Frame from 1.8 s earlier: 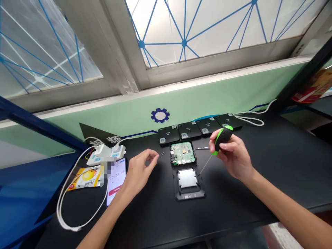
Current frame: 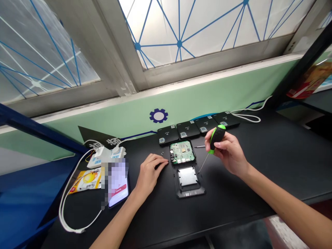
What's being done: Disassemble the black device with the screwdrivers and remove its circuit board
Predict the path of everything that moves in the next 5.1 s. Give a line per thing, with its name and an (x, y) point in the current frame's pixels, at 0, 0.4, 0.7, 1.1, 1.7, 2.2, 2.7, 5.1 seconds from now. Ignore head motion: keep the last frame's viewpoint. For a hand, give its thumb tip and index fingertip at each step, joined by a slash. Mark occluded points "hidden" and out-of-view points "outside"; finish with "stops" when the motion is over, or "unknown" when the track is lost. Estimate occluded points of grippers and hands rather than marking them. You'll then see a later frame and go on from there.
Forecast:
green and black screwdriver: (215, 140) (215, 139) (216, 138) (214, 139) (204, 141) (180, 142) (180, 145) (183, 147)
left hand: (167, 160)/(169, 163) (164, 159)/(167, 156) (162, 158)/(166, 157) (164, 161)/(167, 159) (186, 191)/(188, 169) (185, 184)/(182, 157) (186, 185)/(183, 161) unknown
right hand: (213, 144)/(207, 141) (213, 144)/(207, 141) (213, 144)/(207, 140) (212, 144)/(206, 139) (203, 137)/(198, 141) (174, 140)/(173, 143) (172, 147)/(173, 147) (177, 147)/(176, 148)

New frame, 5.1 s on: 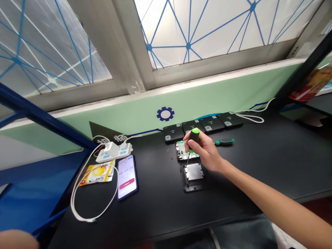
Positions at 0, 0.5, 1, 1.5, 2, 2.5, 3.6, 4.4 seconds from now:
green and black screwdriver: (193, 140) (193, 139) (193, 140) (193, 141) (194, 143) (194, 144) (192, 148) (181, 149)
right hand: (188, 140)/(186, 142) (187, 139)/(186, 141) (186, 143)/(186, 143) (184, 145)/(184, 142) (186, 147)/(185, 144) (186, 149)/(184, 146) (182, 153)/(181, 148) (177, 163)/(183, 149)

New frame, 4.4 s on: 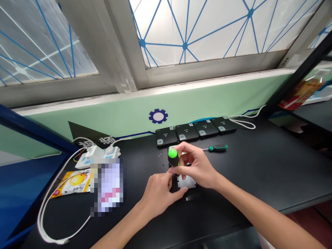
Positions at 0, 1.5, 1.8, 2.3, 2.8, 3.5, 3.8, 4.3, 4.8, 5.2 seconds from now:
right hand: (168, 177)/(176, 159) (167, 178)/(177, 165) (168, 172)/(167, 169) (168, 184)/(176, 159) (168, 181)/(180, 164) (167, 172)/(171, 166) (168, 185)/(175, 162) (169, 176)/(179, 164) (168, 174)/(174, 162) (168, 180)/(179, 162)

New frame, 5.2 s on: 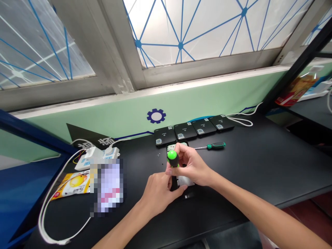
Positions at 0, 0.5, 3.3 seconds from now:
right hand: (166, 177)/(177, 161) (167, 166)/(171, 163) (165, 173)/(178, 163)

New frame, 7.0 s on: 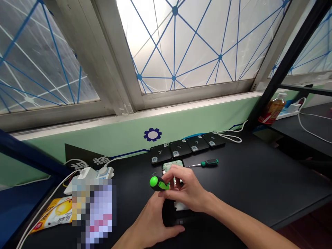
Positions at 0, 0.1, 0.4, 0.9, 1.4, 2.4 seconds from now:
green and black screwdriver: (160, 185) (159, 185) (168, 175) (167, 178) (165, 178) (169, 183)
right hand: (157, 197)/(163, 188) (160, 195)/(162, 188) (167, 186)/(168, 181) (159, 192)/(168, 182) (165, 192)/(164, 178) (165, 200)/(173, 183)

